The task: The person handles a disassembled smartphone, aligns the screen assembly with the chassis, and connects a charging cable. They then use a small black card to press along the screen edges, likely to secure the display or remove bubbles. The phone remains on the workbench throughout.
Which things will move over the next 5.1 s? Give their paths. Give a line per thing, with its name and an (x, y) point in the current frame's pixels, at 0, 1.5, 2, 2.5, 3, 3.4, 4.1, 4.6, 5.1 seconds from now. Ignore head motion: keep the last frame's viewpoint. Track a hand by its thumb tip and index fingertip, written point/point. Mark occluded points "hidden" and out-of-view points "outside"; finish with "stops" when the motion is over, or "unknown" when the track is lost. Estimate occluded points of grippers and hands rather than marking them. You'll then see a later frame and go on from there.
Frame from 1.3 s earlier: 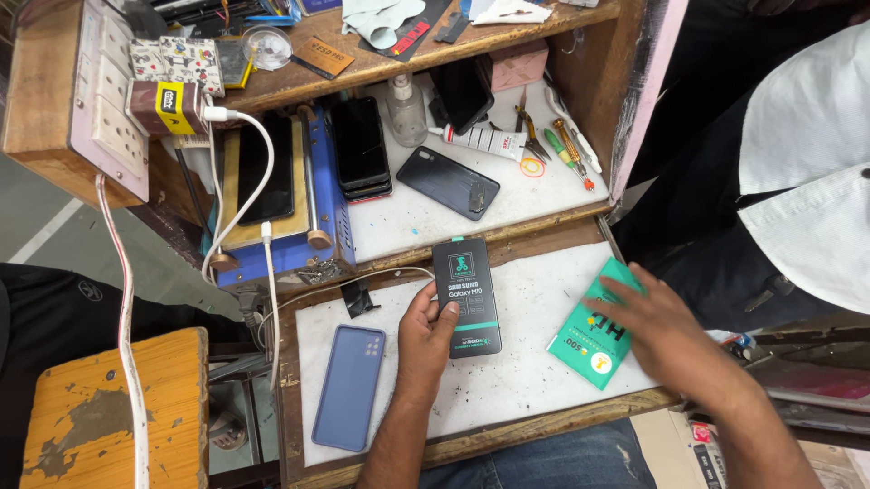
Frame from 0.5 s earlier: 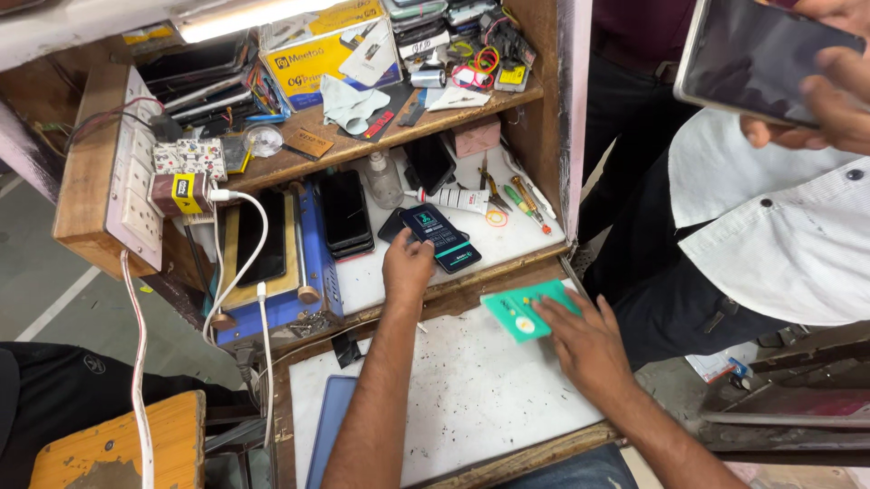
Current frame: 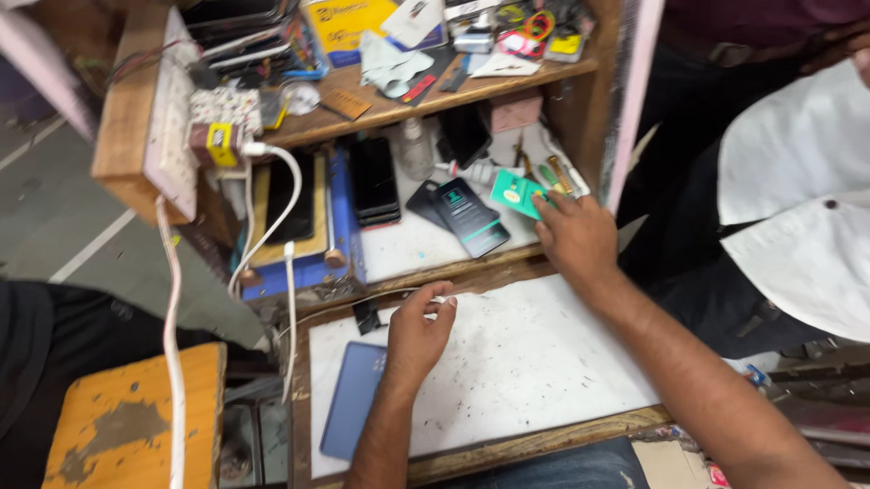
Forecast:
green HD screen protector packet: (523, 194) (540, 205) stops
left hand: (452, 297)/(447, 280) (307, 211)/(285, 211) (304, 217)/(282, 218) (339, 230)/(312, 217) (430, 284)/(424, 277) (432, 289)/(428, 283) (430, 291)/(426, 284) (345, 256)/(334, 243) (315, 224)/(283, 220)
right hand: (536, 226)/(534, 197) (510, 328)/(499, 317) (511, 329)/(500, 320) (792, 126)/(825, 78) outside outside (771, 315)/(724, 325) (735, 308)/(704, 301) (663, 242)/(645, 228)

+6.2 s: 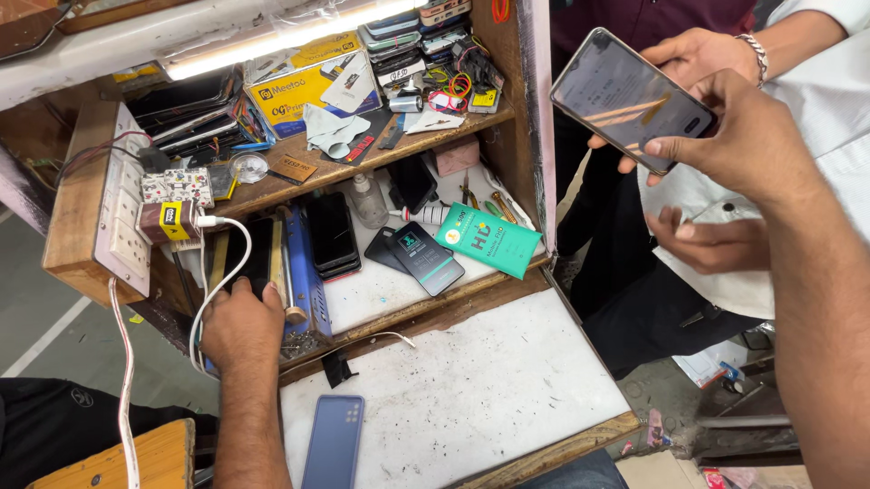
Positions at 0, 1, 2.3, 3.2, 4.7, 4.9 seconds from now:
black smartphone with iridescent back: (247, 258) (250, 259) (461, 369) (465, 362) (505, 310) (489, 326)
white charging cable: (193, 350) (193, 350) (193, 350) (275, 409) (252, 455) (265, 453)
yellow perforated mat: (276, 262) (276, 262) (436, 407) (272, 268) (249, 259) (249, 259)
gold-backed smartphone: (632, 102) (608, 92) stops
left hand: (273, 289)/(243, 288) (274, 288)/(245, 289) (397, 351)/(379, 338) (245, 236)/(249, 232) (471, 322)/(458, 325) (396, 297)/(396, 302)
right hand: (654, 145)/(695, 106) (750, 178)/(753, 156) (454, 373)/(439, 369) (467, 353)/(437, 344) (533, 275)/(478, 275) (491, 309)/(457, 302)

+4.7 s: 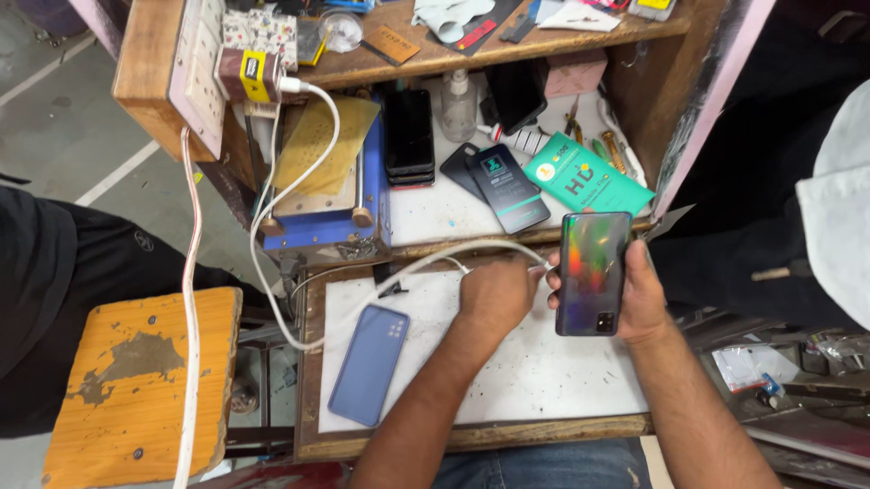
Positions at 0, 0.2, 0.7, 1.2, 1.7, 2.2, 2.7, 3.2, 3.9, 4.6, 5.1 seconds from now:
black smartphone with iridescent back: (593, 273) (568, 286) (531, 305) (529, 305) (527, 303) (529, 312) (532, 315) (528, 316) (527, 318) stops
small black and orange pry card: (390, 45) (390, 45) (390, 45) (390, 45) (419, 204) (443, 332) (481, 299) (478, 302) (477, 302) (488, 297) hidden
red and black flat blade: (476, 35) (476, 35) (473, 33) (390, 2) (399, 27) (399, 27) hidden hidden hidden hidden hidden
left hand: (537, 271)/(520, 270) (468, 226)/(464, 231) (463, 75)/(464, 41) outside (392, 60)/(403, 50) (454, 317)/(453, 310) (499, 292)/(500, 279) (493, 294)/(494, 282) (494, 292)/(493, 280) (495, 281)/(502, 268) (494, 291)/(495, 280)
right hand: (642, 242)/(569, 224) (579, 268)/(534, 248) (520, 296)/(496, 256) (515, 297)/(492, 260) (523, 290)/(495, 255) (561, 274)/(495, 275) (566, 277)/(500, 282) (560, 278)/(496, 275) (524, 295)/(497, 275) (508, 312)/(500, 275) (514, 310)/(494, 273)

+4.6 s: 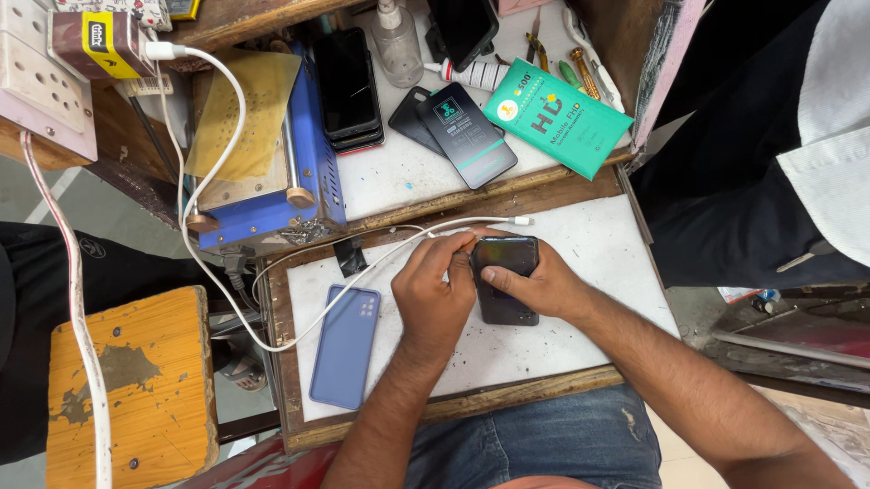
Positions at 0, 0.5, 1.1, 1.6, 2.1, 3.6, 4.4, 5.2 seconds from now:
black smartphone with iridescent back: (507, 280) (510, 282) (511, 281) (512, 282) (515, 283) (474, 274) (495, 282) (494, 281)
small black and orange pry card: (455, 265) hidden hidden hidden hidden (391, 313) (436, 292) (451, 275)
left hand: (462, 245)/(467, 230) (460, 258)/(459, 247) (464, 251)/(462, 239) (467, 251)/(466, 237) (474, 249)/(477, 237) (419, 301)/(413, 296) (453, 290)/(442, 283) (462, 255)/(463, 239)
right hand: (483, 273)/(471, 233) (487, 273)/(464, 232) (485, 271)/(467, 242) (481, 282)/(470, 247) (481, 288)/(473, 252) (496, 262)/(496, 245) (504, 267)/(498, 241) (494, 273)/(484, 239)

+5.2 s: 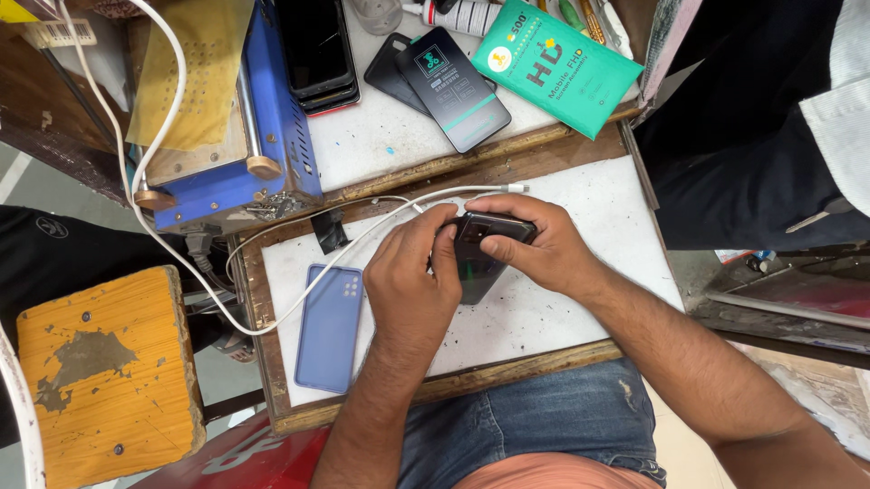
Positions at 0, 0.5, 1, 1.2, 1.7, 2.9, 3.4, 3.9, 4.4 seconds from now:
black smartphone with iridescent back: (487, 253) (488, 252) (492, 249) (494, 248) (489, 252) (483, 268) (484, 267) (468, 277) (522, 270)
small black and orange pry card: (438, 251) (441, 251) hidden hidden hidden hidden hidden (380, 318) (451, 315)
left hand: (451, 227)/(451, 210) (455, 221)/(453, 209) (460, 221)/(460, 209) (457, 219)/(461, 203) (456, 224)/(454, 214) (463, 233)/(462, 226) (465, 241)/(467, 231) (406, 305)/(398, 297) (478, 290)/(472, 277)
right hand: (486, 245)/(475, 208) (480, 250)/(470, 206) (480, 249)/(472, 205) (479, 249)/(472, 204) (476, 251)/(468, 208) (476, 249)/(470, 211) (470, 254)/(465, 184) (497, 284)/(490, 257) (520, 290)/(514, 262)

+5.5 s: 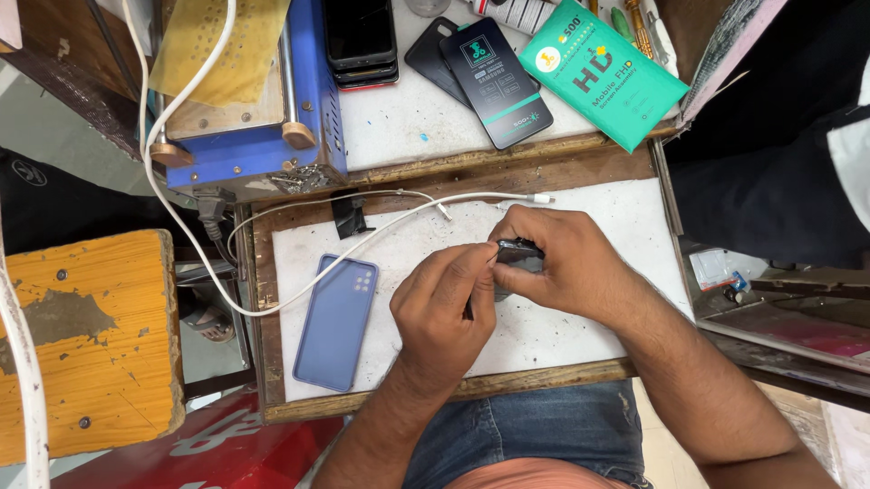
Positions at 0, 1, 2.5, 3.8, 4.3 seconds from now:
black smartphone with iridescent back: (514, 264) (511, 257) (516, 258) (489, 266) (510, 258)
small black and orange pry card: (469, 306) (465, 288) (472, 287) (416, 288) (449, 243)
left hand: (490, 257)/(488, 245) (485, 249)/(488, 235) (482, 267)/(477, 259) (430, 289)/(413, 276) (456, 248)/(446, 235)
right hand: (492, 273)/(503, 249) (495, 266)/(501, 241) (546, 208)/(522, 213) (500, 251)/(478, 229) (505, 229)/(486, 210)

